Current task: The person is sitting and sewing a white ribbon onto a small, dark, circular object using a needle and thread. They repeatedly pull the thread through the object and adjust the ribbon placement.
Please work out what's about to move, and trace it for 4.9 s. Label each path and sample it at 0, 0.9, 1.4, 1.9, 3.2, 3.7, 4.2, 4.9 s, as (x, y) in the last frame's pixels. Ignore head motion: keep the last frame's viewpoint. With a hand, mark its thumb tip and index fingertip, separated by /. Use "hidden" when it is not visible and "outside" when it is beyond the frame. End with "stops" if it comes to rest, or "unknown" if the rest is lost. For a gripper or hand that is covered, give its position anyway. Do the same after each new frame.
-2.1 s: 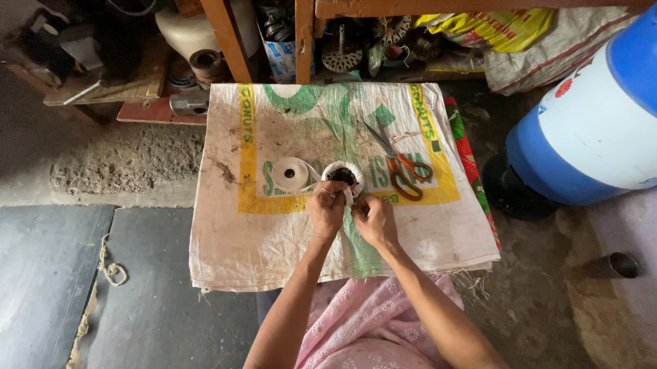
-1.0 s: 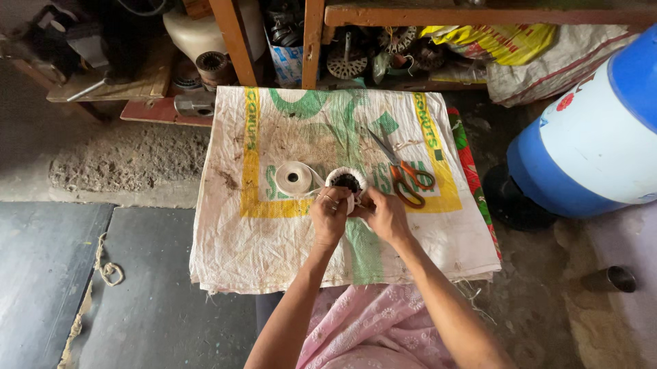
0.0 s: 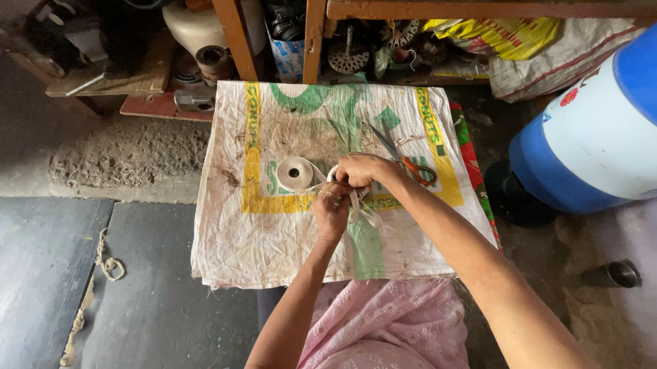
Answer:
right hand: (359, 182)/(352, 188) (356, 183)/(348, 187) (357, 184)/(350, 185) (352, 150)/(355, 157) (363, 200)/(365, 195) (370, 192)/(369, 193) (369, 191)/(369, 194) (346, 179)/(366, 174)

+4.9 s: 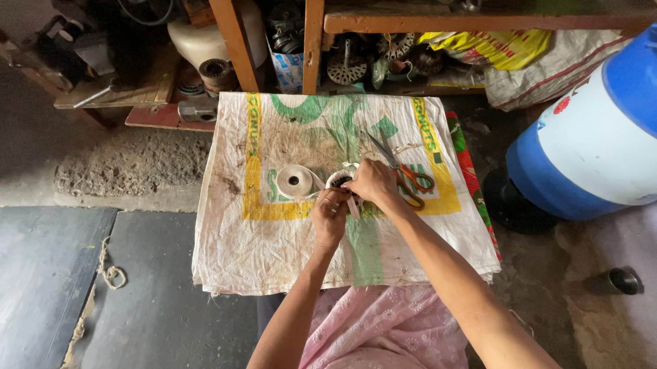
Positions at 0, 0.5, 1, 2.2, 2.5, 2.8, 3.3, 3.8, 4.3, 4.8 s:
white ribbon strip: (353, 206) (350, 194) (346, 179) (337, 168) (337, 169) (338, 169) (336, 169) (337, 169) (346, 183) (343, 181)
left hand: (345, 200)/(346, 196) (344, 200)/(346, 196) (346, 201)/(347, 197) (347, 204)/(346, 199) (344, 205)/(344, 198) (346, 207)/(345, 202) (345, 208)/(345, 202) (342, 209)/(347, 201) (350, 213)/(351, 204) (355, 204)/(341, 187)
right hand: (343, 186)/(363, 181) (340, 180)/(349, 180) (340, 159)/(347, 164) (335, 160)/(340, 163) (337, 160)/(343, 163) (336, 160)/(343, 162) (337, 161)/(342, 164) (340, 162)/(343, 163) (337, 154)/(341, 160) (330, 153)/(338, 158)

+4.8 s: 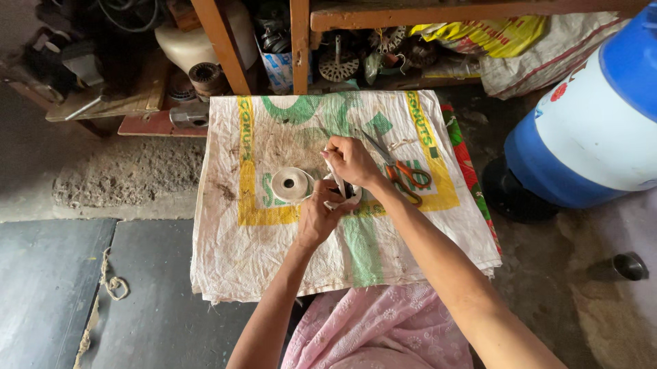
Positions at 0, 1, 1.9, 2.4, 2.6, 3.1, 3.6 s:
left hand: (351, 204)/(336, 187) (332, 170)/(332, 173) (362, 214)/(332, 184) (346, 207)/(341, 202) stops
right hand: (325, 154)/(333, 159) (340, 191)/(339, 180) (337, 183)/(342, 185) (334, 176)/(343, 185) stops

